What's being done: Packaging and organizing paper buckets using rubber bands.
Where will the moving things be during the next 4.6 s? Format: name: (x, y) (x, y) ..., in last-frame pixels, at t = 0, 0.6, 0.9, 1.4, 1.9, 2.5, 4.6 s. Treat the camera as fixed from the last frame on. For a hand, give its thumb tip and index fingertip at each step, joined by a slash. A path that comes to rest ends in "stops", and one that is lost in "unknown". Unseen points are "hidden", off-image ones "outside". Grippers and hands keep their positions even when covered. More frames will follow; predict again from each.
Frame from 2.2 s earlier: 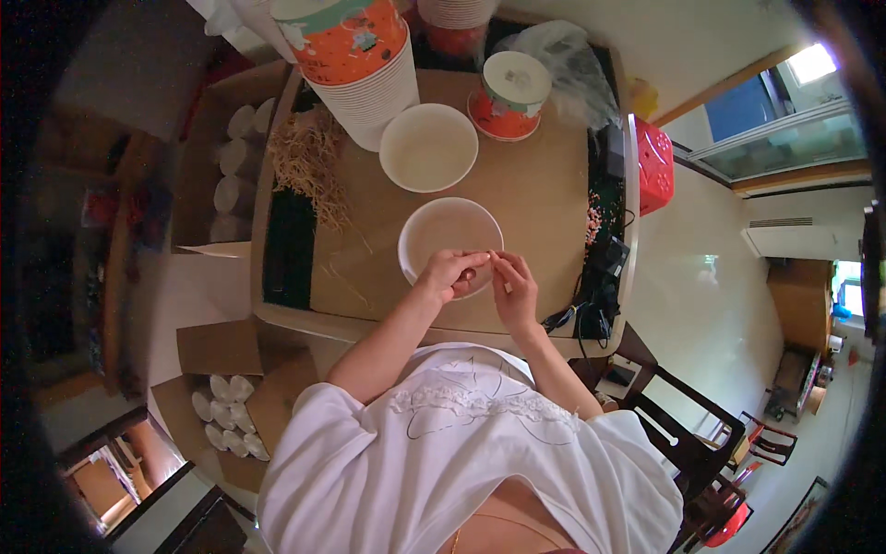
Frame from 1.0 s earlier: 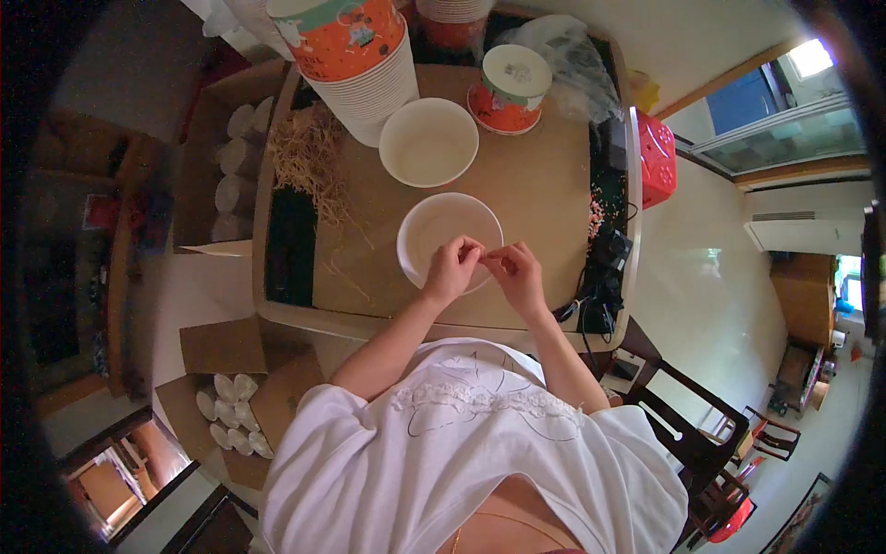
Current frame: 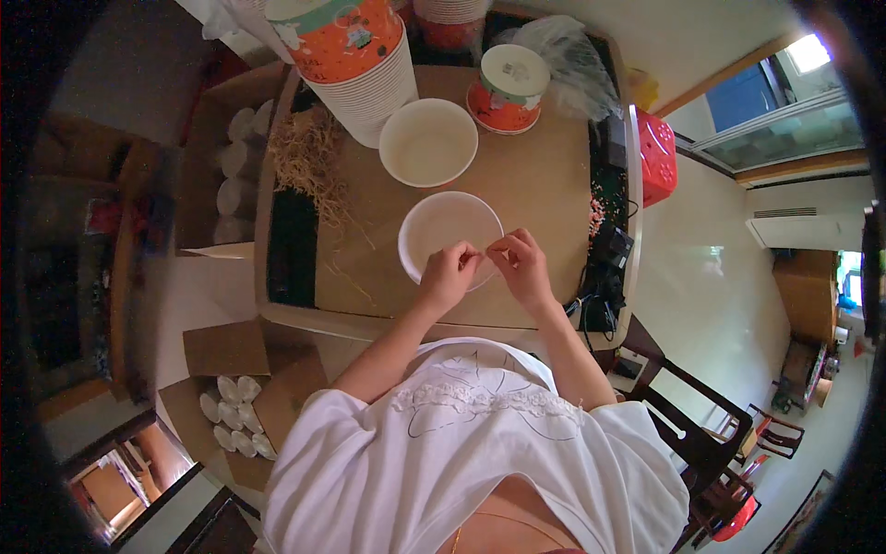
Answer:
orange paper bucket with white interior: (450, 240) (457, 242) (469, 246) (507, 257) (495, 224) (495, 224) (502, 205)
thin tan rubber band: (483, 253) (495, 279) (453, 290) (459, 278) (484, 246) (480, 272) (530, 239)
left hand: (476, 253)/(472, 252) (490, 300)/(487, 301) (433, 286)/(430, 287) (446, 289)/(442, 289) (472, 270)/(476, 273) (469, 291)/(473, 290) (521, 244)/(522, 237)
right hand: (490, 257)/(492, 252) (505, 275)/(501, 267) (525, 280)/(516, 274) (515, 216)/(509, 214) (477, 313)/(471, 309) (552, 277)/(554, 269) (536, 245)/(537, 243)

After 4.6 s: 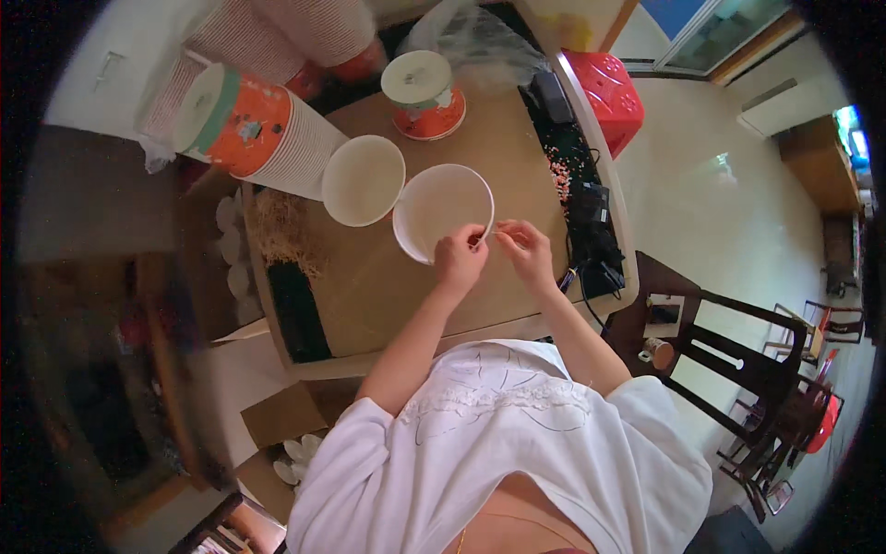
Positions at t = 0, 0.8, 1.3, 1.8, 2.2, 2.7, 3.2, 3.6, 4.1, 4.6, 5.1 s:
orange paper bucket with white interior: (443, 213) (440, 233) (433, 241) (434, 241) (433, 241) (434, 232) (437, 237) (442, 243) (448, 262) (450, 253) (454, 251)
thin tan rubber band: (491, 231) (485, 238) (481, 256) (488, 264) (487, 263) (475, 250) (479, 254) (490, 261) (473, 253) stops
left hand: (482, 240)/(482, 232) (475, 245)/(483, 235) (470, 246)/(467, 237) (483, 263)/(478, 272) (483, 265)/(479, 267) (465, 259)/(466, 250) (478, 261)/(479, 250) (482, 263)/(484, 258) (473, 251)/(476, 252) (470, 245)/(468, 246) (480, 272)/(479, 260)
right hand: (500, 235)/(502, 232) (490, 243)/(491, 236) (486, 259)/(486, 256) (492, 270)/(496, 270) (493, 267)/(494, 269) (481, 255)/(485, 248) (483, 256)/(487, 251) (493, 265)/(495, 259) (481, 260)/(476, 251) (483, 258)/(488, 256) (486, 258)/(486, 252)

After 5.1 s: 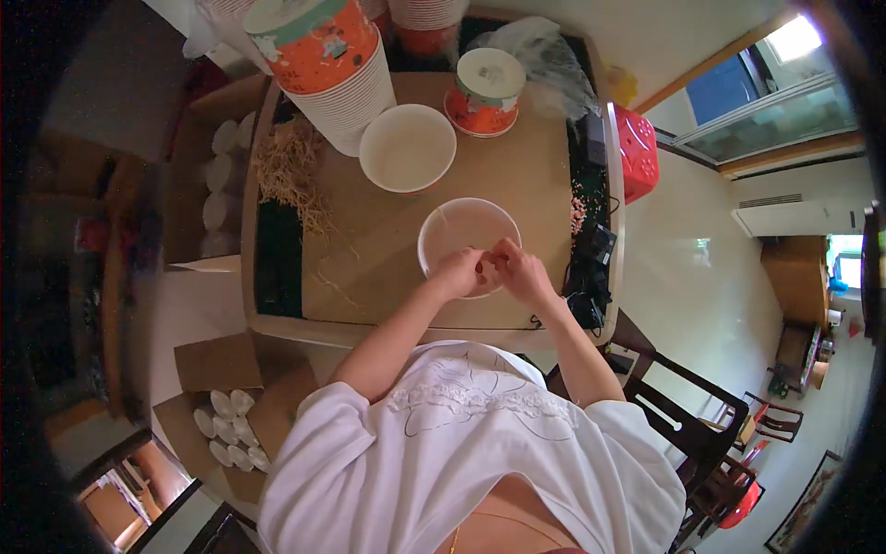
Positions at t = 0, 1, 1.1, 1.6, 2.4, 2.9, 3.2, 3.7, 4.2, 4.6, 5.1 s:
orange paper bucket with white interior: (469, 247) (470, 245) (472, 244) (477, 234) (472, 231) (470, 227) (471, 226) (458, 232) stops
thin tan rubber band: (490, 258) (495, 252) (495, 252) (505, 278) (501, 252) (501, 251) (502, 250) (496, 244) (494, 248) stops
left hand: (484, 274)/(486, 263) (489, 260)/(487, 254) (493, 262)/(488, 256) (494, 286)/(491, 283) (494, 248)/(491, 246) (492, 258)/(493, 259) (500, 259)/(494, 252) (490, 241)/(493, 246) (490, 248)/(492, 247) (487, 245)/(492, 249) (482, 245)/(485, 248)
right hand: (498, 263)/(498, 257) (505, 261)/(506, 261) (504, 261)/(506, 258) (510, 257)/(512, 254) (513, 251)/(513, 248) (512, 246)/(513, 245) (510, 247)/(510, 245) (504, 255)/(503, 246) (501, 255)/(500, 247) (499, 254)/(501, 251) (494, 255)/(496, 249)

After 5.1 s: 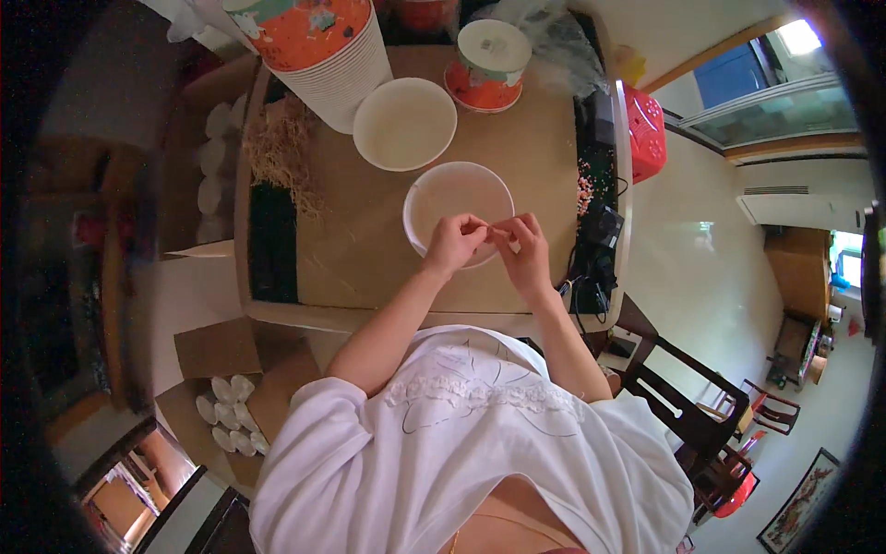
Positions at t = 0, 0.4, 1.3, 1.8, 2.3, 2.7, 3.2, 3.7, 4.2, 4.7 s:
orange paper bucket with white interior: (458, 213) (458, 213) (458, 213) (458, 213) (458, 213) (455, 226) (470, 246) (469, 275) (479, 279) (524, 21)
thin tan rubber band: (490, 229) (487, 229) (488, 229) (484, 229) (491, 233) (505, 250) hidden hidden hidden hidden
left hand: (485, 227)/(488, 229) (481, 220)/(484, 222) (480, 226)/(482, 229) (475, 217)/(473, 222) (479, 231)/(475, 228) (494, 253)/(492, 252) (422, 236)/(421, 204) (426, 240)/(431, 241) (442, 243)/(448, 250) (474, 14)/outside
right hand: (497, 237)/(499, 231) (497, 240)/(498, 230) (495, 233)/(497, 229) (494, 237)/(496, 233) (502, 239)/(504, 234) (510, 251)/(516, 248) (517, 234)/(518, 224) (504, 228)/(498, 235) (516, 246)/(504, 251) (585, 60)/(592, 24)

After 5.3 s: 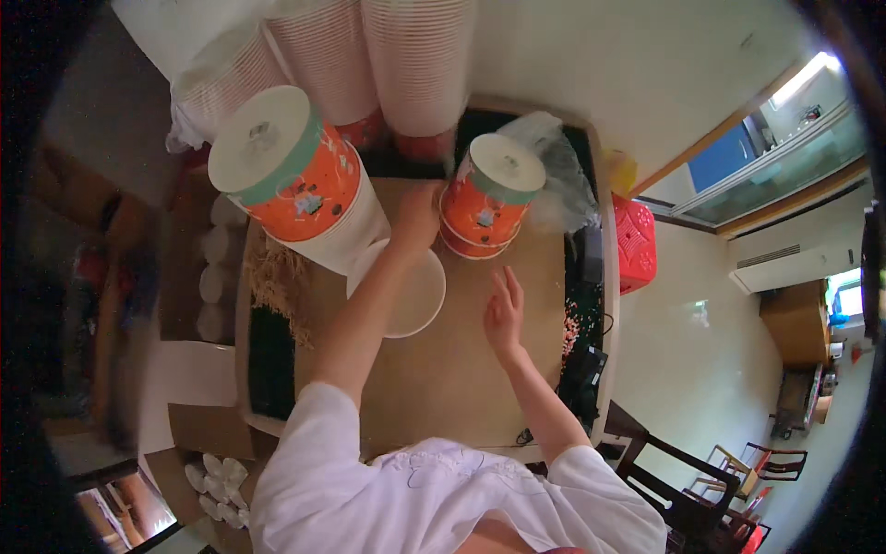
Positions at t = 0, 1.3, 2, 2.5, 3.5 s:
orange paper bucket with white interior: (491, 191) (479, 211) stops
orange paper bucket with white interior: (414, 296) (443, 336) (448, 355) stops
thin tan rubber band: hidden hidden (292, 362) (423, 413) hidden
left hand: (443, 203)/(445, 193) outside (307, 369)/(308, 369) (405, 424)/(405, 420) outside
right hand: (494, 299)/(498, 270) (445, 384)/(441, 371) (435, 427)/(431, 421) (454, 409)/(446, 406) (470, 527)/(447, 520)

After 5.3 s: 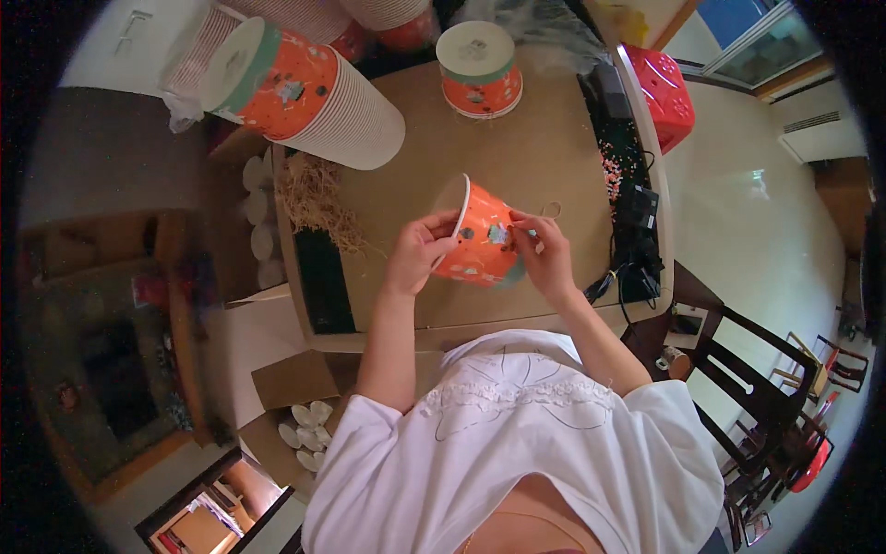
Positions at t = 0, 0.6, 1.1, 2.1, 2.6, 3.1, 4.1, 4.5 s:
orange paper bucket with white interior: (475, 233) (453, 212) (459, 210) (472, 235) (469, 227) (466, 214) (471, 227) (471, 227)
thin tan rubber band: (548, 212) (540, 224) (540, 223) (491, 239) (499, 221) (502, 225) (513, 238) (510, 236)
left hand: (459, 239)/(466, 215) (468, 238)/(470, 227) (479, 241)/(483, 228) (488, 223)/(495, 225) (493, 224)/(492, 227) (510, 237)/(504, 236) stops
right hand: (517, 232)/(516, 225) (488, 239)/(488, 240) (489, 240)/(489, 240) (497, 267)/(491, 256) (508, 217)/(507, 217) (511, 223)/(508, 220) (518, 246)/(516, 241) (517, 246)/(512, 238)

